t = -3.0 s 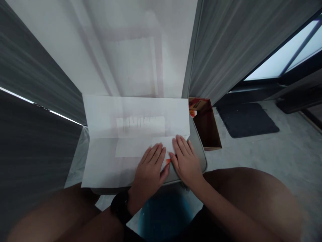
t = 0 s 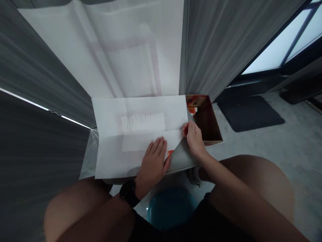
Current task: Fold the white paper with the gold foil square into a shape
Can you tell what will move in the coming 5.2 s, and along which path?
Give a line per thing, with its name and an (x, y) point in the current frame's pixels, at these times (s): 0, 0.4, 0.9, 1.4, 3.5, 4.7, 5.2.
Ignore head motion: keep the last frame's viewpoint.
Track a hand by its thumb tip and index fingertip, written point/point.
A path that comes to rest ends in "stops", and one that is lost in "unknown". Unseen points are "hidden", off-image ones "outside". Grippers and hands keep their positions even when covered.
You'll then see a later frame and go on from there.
white paper sheet with folded corners and an orange spot: (142, 132) (143, 133) (144, 134) (144, 135) (150, 144) (160, 140) (159, 139)
left hand: (169, 156)/(167, 142) (175, 156)/(167, 142) (183, 171)/(177, 151) (167, 193)/(166, 172) unknown
right hand: (190, 120)/(185, 130) (186, 123)/(182, 131) (185, 122)/(181, 130) (183, 133)/(175, 133) (177, 180)/(171, 167) (162, 165)/(161, 166) (163, 162)/(162, 163)

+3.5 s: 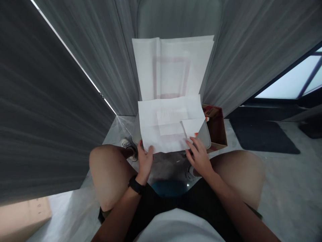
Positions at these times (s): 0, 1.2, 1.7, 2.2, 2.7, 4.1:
white paper sheet with folded corners and an orange spot: (172, 123) (179, 124) stops
right hand: (186, 152)/(184, 140) (176, 141)/(174, 143) (177, 139)/(176, 141) (171, 139)/(167, 132) (170, 140)/(168, 131) (169, 139)/(168, 128)

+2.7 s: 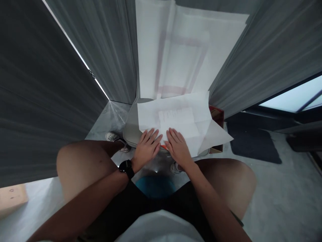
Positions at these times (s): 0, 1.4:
left hand: (159, 144)/(164, 136) (150, 147)/(153, 136)

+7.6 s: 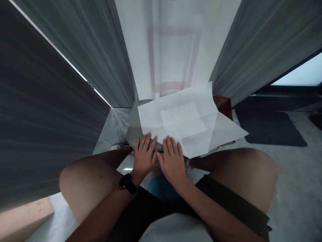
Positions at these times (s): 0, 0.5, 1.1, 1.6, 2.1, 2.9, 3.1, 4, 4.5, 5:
white paper sheet with folded corners and an orange spot: (183, 120) (182, 120) (182, 120) (181, 122) (181, 122) (182, 121) (182, 122) (185, 121) (189, 123) (193, 129)
left hand: (155, 150)/(157, 137) (156, 148)/(157, 137) (157, 149)/(157, 136) (160, 150)/(160, 138) (159, 149)/(160, 138) (154, 149)/(153, 134) (154, 149)/(152, 135) (180, 157)/(178, 159) (183, 150)/(178, 157) unknown
right hand: (158, 152)/(163, 138) (161, 154)/(166, 139) (162, 153)/(166, 137) (163, 152)/(167, 137) (163, 154)/(162, 138) (185, 161)/(178, 148) (194, 169)/(186, 156) (185, 155)/(182, 157) (187, 156)/(186, 160) (192, 163)/(187, 167)

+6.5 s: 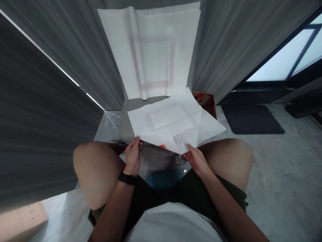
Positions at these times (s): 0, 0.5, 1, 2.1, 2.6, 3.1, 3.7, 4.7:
white paper sheet with folded corners and an orange spot: (172, 122) (175, 127) (177, 128) (184, 142) (175, 143) (154, 123) (156, 112) (151, 111)
left hand: (141, 134)/(140, 142) (154, 159)/(153, 164) (136, 136)/(133, 133) (152, 153)/(148, 159) (179, 196)/(181, 196) (184, 151)/(186, 163) (188, 131)/(190, 138) (176, 130)/(174, 135)
right hand: (186, 144)/(185, 145) (208, 127)/(208, 129) (206, 136)/(205, 137) (214, 150)/(212, 152) (198, 113)/(198, 116) (160, 98)/(161, 99) (199, 117)/(196, 116) (178, 119)/(178, 115)

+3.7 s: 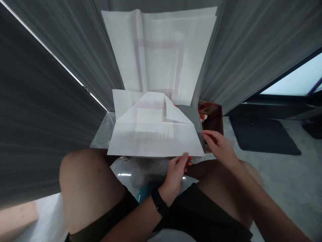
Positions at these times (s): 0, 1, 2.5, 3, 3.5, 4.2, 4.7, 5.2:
white paper sheet with folded corners and an orange spot: (155, 124) (150, 123) (149, 123) stops
left hand: (189, 151)/(191, 158) (175, 152)/(172, 155) (167, 154)/(173, 148) (163, 142)/(163, 146) (159, 140)/(158, 144) (165, 143)/(168, 132) stops
right hand: (203, 135)/(200, 132) (179, 134)/(180, 128) (184, 143)/(179, 141) (178, 128)/(183, 124) (172, 137)/(170, 130) (168, 138)/(169, 128) stops

